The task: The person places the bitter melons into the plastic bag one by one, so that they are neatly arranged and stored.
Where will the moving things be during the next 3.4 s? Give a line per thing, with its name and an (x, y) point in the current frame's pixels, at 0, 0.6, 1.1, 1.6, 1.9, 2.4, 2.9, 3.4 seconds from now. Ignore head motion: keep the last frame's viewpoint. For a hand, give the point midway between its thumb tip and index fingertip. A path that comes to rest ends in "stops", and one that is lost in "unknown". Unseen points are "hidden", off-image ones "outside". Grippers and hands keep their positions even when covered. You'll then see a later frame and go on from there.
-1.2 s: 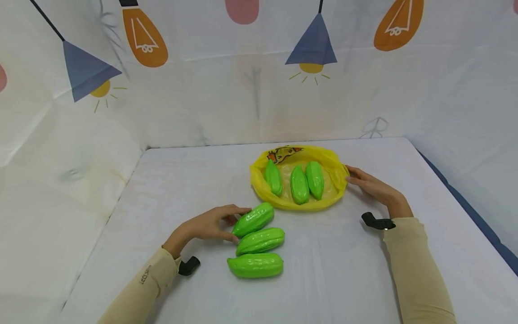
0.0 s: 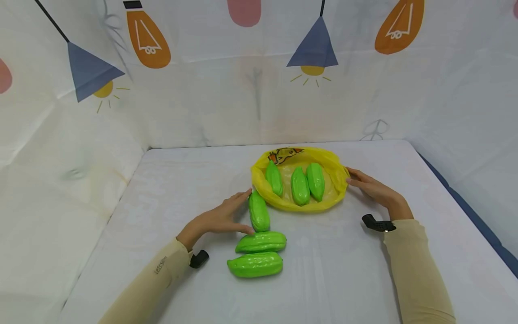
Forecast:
green bitter melon: (259, 212) (250, 208) (248, 186) (263, 180) (270, 177) (280, 174) (289, 170) (291, 176)
left hand: (253, 211) (252, 207) (249, 189) (264, 181) (272, 177) (282, 172) (292, 168) (294, 176)

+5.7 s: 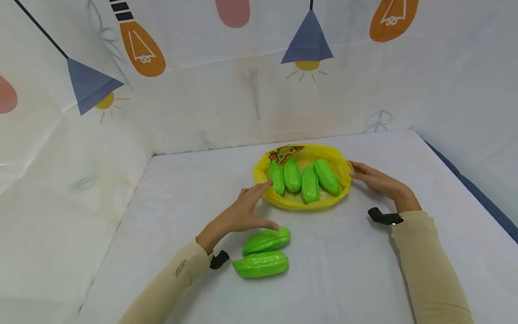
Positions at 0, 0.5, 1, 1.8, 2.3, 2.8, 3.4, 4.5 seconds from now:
green bitter melon: (267, 240) (267, 240) (267, 240) (270, 241) (272, 243) (280, 233) stops
left hand: (276, 204) (270, 224) (249, 234) (251, 225) (252, 225) (258, 226) (273, 227) (282, 231)

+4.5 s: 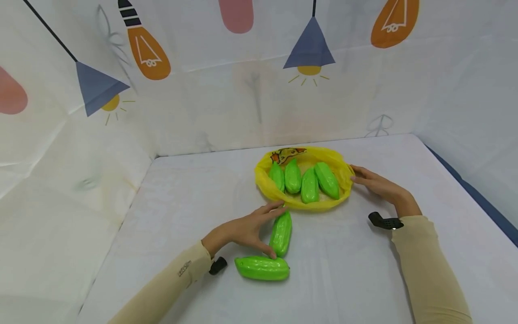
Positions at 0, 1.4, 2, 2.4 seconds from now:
green bitter melon: (281, 233) (289, 185) (294, 172) (283, 172)
left hand: (283, 233) (290, 184) (295, 168) (286, 167)

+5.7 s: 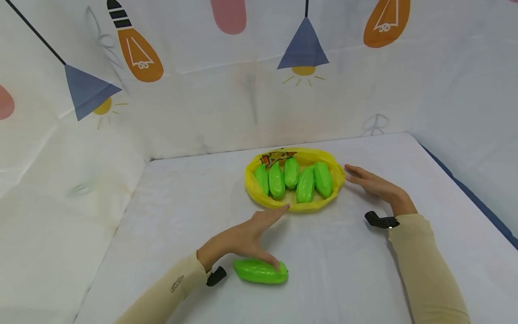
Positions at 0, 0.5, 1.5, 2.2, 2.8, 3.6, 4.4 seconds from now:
green bitter melon: (261, 271) (261, 271) (236, 240) (234, 235) (234, 236) (228, 227) (244, 194)
left hand: (286, 237) (283, 263) (234, 229) (231, 236) (232, 238) (230, 230) (245, 194)

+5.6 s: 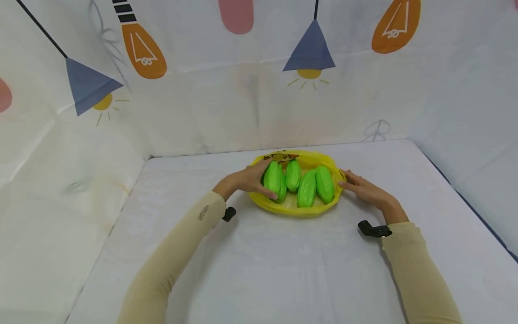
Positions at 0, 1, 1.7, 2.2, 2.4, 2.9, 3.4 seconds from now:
left hand: (276, 177) (272, 174) (261, 183) (253, 189) (249, 190) unknown

